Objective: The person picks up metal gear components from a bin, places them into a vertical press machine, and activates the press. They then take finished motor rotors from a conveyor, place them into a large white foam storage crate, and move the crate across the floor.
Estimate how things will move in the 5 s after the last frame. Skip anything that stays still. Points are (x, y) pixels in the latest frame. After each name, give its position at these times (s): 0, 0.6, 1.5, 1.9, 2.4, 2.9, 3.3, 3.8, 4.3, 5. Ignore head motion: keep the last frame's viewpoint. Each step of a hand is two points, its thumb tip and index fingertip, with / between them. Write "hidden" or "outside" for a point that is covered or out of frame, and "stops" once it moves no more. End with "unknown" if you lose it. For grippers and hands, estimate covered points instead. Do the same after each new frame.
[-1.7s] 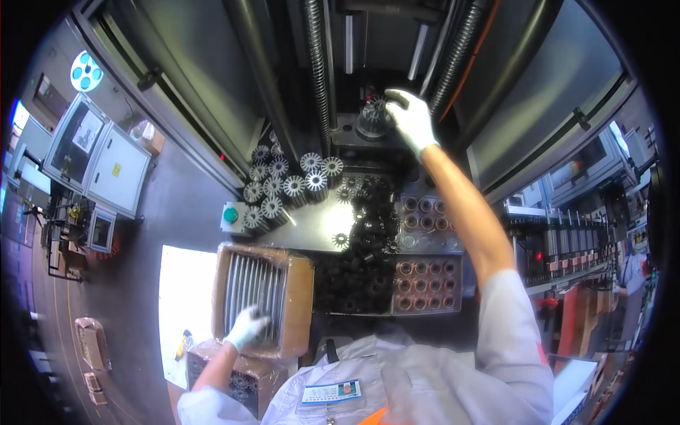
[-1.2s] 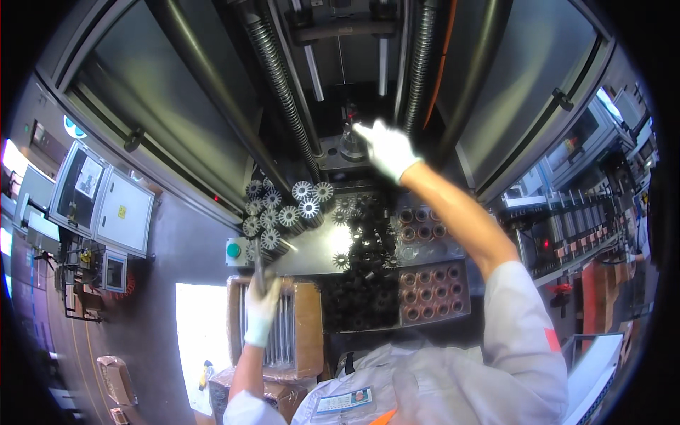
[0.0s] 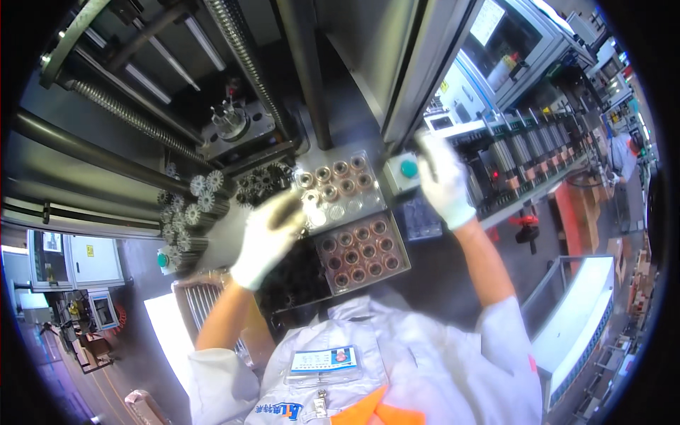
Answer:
copper commutator ring: (310, 198) (290, 304) (274, 422) outside outside (236, 415) (243, 392) (264, 347) (267, 305) (255, 299)
slotted steel rotor core: hidden hidden hidden hidden hidden (198, 312) (209, 237) (218, 226) stops
left hand: (301, 215)/(295, 194) (315, 204)/(309, 201) (283, 416)/(282, 407) outside outside (244, 413)/(243, 409) (254, 391)/(250, 386) (261, 353)/(262, 344) (272, 309)/(272, 299) (260, 302)/(264, 293)
right hand: (424, 161)/(421, 138) (373, 235)/(364, 218) (263, 407)/(246, 417) (271, 413)/(265, 418) (258, 414)/(249, 419) (210, 309)/(195, 305) (222, 239)/(211, 233) (248, 260)/(239, 250) (267, 186)/(271, 160) (236, 136)/(256, 127)

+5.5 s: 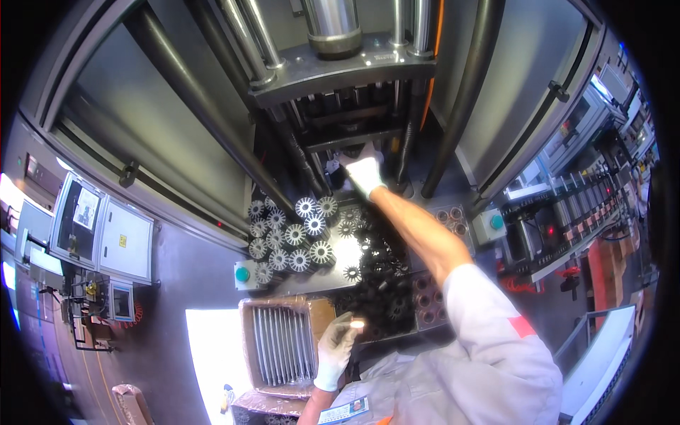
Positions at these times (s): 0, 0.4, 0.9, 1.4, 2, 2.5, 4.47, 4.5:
copper commutator ring: (357, 324) (357, 272) hidden hidden (356, 170) (353, 176) hidden hidden
slotted steel rotor core: (320, 253) (320, 253) (320, 253) (320, 253) (320, 253) (320, 253) (323, 190) (328, 178)
assembled motor rotor: hidden (343, 146) (514, 248) (550, 217) hidden hidden hidden hidden
left hand: (356, 330)/(357, 327) (353, 281)/(348, 276) (345, 171)/(341, 167) (340, 172)/(337, 168) (352, 185)/(351, 167) (232, 291)/(228, 271) (326, 205)/(313, 196) (327, 193)/(313, 184)
right hand: (339, 156)/(357, 137) (333, 148)/(338, 153) (495, 256)/(502, 239) (542, 217)/(553, 208) (470, 280)/(468, 265) (361, 167)/(360, 153) (366, 142)/(361, 131) (367, 146)/(364, 131)

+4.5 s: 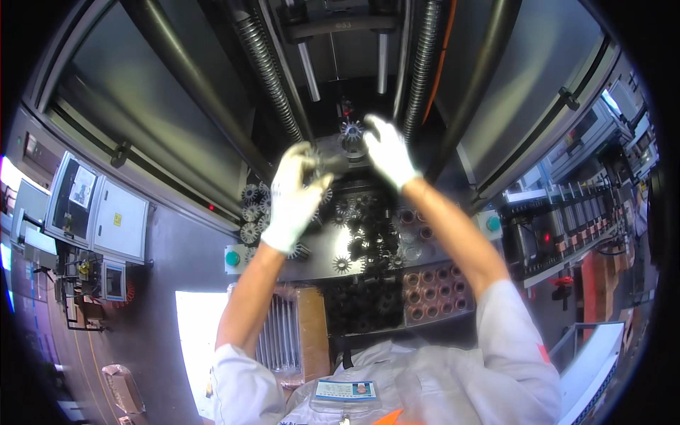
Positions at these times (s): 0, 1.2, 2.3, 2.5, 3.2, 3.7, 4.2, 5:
steel shaft: hidden hidden (262, 256) (329, 113) (336, 55) (342, 65) hidden hidden
slotted steel rotor core: (327, 165) (353, 139) (353, 139) (353, 139) (353, 139) (353, 139) hidden hidden
black plastic end cap: (341, 265) (350, 249) (352, 131) (355, 131) (355, 131) (355, 131) hidden hidden
left hand: (325, 179)/(312, 169) (285, 310)/(278, 302) (285, 278)/(276, 263) (346, 138)/(345, 139) (344, 48)/(347, 62) (355, 265)/(351, 240) (408, 387)/(396, 371) outside
right hand: (370, 135)/(369, 120) (354, 248)/(343, 242) (377, 142)/(358, 124) (389, 161)/(378, 139) (485, 279)/(482, 267) (495, 225)/(490, 215) (498, 211)/(493, 199) outside

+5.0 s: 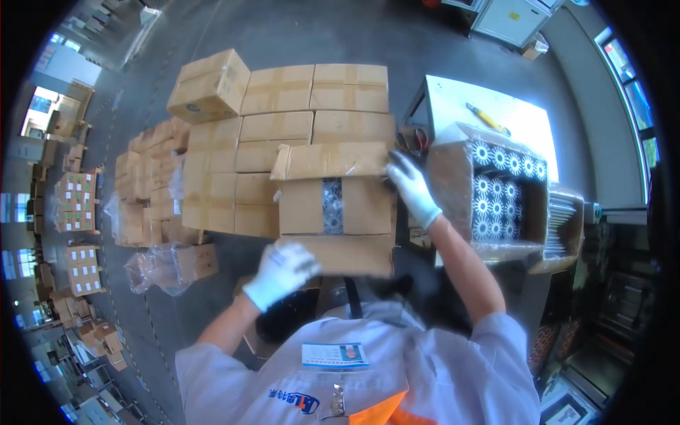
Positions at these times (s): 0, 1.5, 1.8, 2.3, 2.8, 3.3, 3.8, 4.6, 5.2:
copper commutator ring: (570, 328) (570, 328) (570, 328) (570, 328) (570, 328) (570, 328) (578, 308) (589, 272) hidden
assembled motor rotor: hidden hidden hidden hidden hidden hidden hidden (609, 284) (549, 376)
cardboard box of rotor cores: (335, 207) (327, 192) (327, 191) (327, 191) (327, 191) hidden hidden hidden hidden
clear plastic liner: (333, 205) (328, 193) (326, 195) (293, 188) (367, 205) hidden hidden hidden hidden
left hand: (313, 270)/(308, 263) (304, 237)/(283, 190) (297, 200)/(286, 195) (187, 209)/(178, 206) (325, 207)/(341, 186) (556, 338)/(560, 330) (561, 324)/(563, 320) (585, 272)/(583, 269) (603, 277)/(605, 274)
right hand: (389, 167)/(391, 151) (366, 185)/(345, 158) (360, 200)/(361, 195) (392, 72)/(394, 59) (442, 268)/(442, 258) (509, 375)/(511, 369) (531, 371)/(534, 365) (611, 275)/(610, 286) (552, 365)/(550, 370)

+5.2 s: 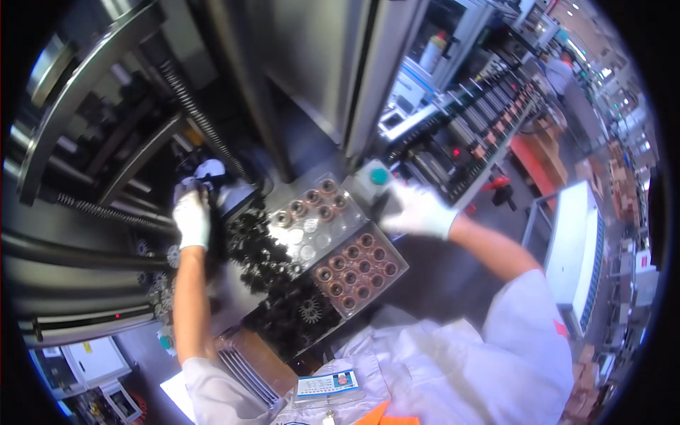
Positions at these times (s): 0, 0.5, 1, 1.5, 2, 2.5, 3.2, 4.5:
copper commutator ring: hidden hidden (208, 189) (198, 201) hidden hidden hidden hidden
slotted steel rotor core: (196, 307) (196, 307) (196, 307) (196, 307) (196, 307) (203, 304) (189, 267) (193, 173)
assembled motor rotor: (402, 197) (449, 136) hidden hidden hidden hidden hidden hidden
black plastic end cap: hidden hidden hidden hidden (250, 263) (235, 241) (200, 160) hidden
left hand: (201, 189)/(195, 183) (206, 186)/(197, 185) (221, 202)/(208, 186) (178, 345)/(167, 335) (196, 333)/(178, 319) (215, 314)/(202, 303) (204, 275)/(185, 275) (221, 362)/(212, 355)
right hand: (386, 223)/(390, 189) (441, 146)/(449, 127) (382, 252)/(371, 236) (202, 204)/(195, 181) (261, 275)/(260, 272) (244, 237)/(236, 234) (203, 152)/(195, 143) (252, 317)/(252, 318)

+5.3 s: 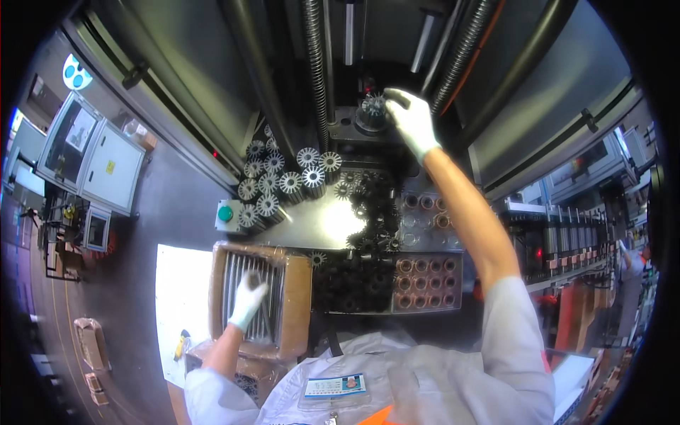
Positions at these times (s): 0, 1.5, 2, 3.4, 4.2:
black plastic end cap: (373, 106) hidden (393, 113) hidden hidden
left hand: (266, 286)/(262, 277) (382, 34)/(377, 20) (330, 306)/(322, 285) outside outside
right hand: (389, 104)/(385, 93) (519, 222)/(523, 205) (491, 236)/(486, 225) outside (233, 409)/(235, 399)

